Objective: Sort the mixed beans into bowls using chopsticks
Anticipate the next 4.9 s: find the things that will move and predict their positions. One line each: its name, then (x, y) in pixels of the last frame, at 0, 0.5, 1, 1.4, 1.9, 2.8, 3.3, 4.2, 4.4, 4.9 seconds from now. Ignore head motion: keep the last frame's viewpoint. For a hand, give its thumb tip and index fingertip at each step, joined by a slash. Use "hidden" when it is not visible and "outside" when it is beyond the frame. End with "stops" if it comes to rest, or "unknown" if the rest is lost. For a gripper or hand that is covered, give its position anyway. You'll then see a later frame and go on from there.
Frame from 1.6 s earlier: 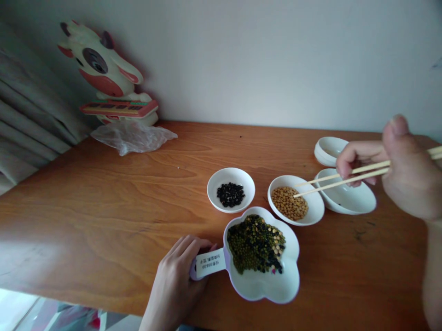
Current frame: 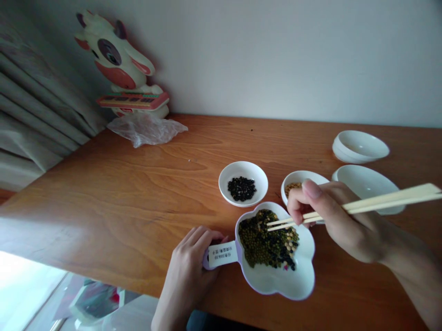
pair of light wooden chopsticks: (349, 209) (347, 217) (343, 218) (347, 222) (337, 230) (340, 214) (350, 213) (345, 217) (344, 211) (342, 216)
right hand: (302, 187)/(306, 229) (301, 196)/(301, 230) (289, 198)/(295, 230) (293, 203)/(298, 234) (281, 207)/(295, 236) (295, 193)/(295, 232) (311, 188)/(305, 233) (299, 196)/(299, 234) (301, 188)/(300, 227) (294, 193)/(297, 231)

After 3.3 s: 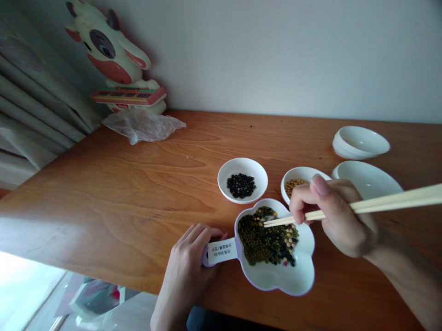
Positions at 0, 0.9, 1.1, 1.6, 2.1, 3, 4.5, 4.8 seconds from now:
pair of light wooden chopsticks: (352, 209) (347, 213) (346, 207) (344, 212) (347, 223) (337, 212) (332, 204) (328, 206)
right hand: (313, 183)/(306, 229) (300, 192)/(299, 230) (303, 184)/(300, 224) (295, 189)/(297, 227) (293, 200)/(298, 232) (298, 188)/(293, 229) (307, 177)/(291, 224) (301, 181)/(288, 225)

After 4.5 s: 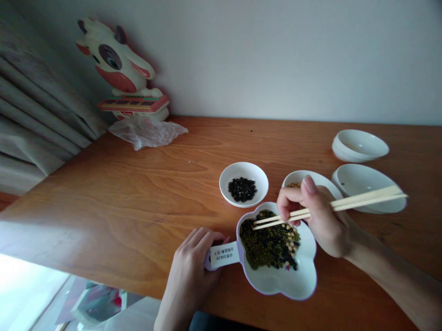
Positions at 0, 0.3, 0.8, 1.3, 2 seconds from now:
pair of light wooden chopsticks: (331, 207) (326, 209) (340, 206) (331, 209) (326, 211)

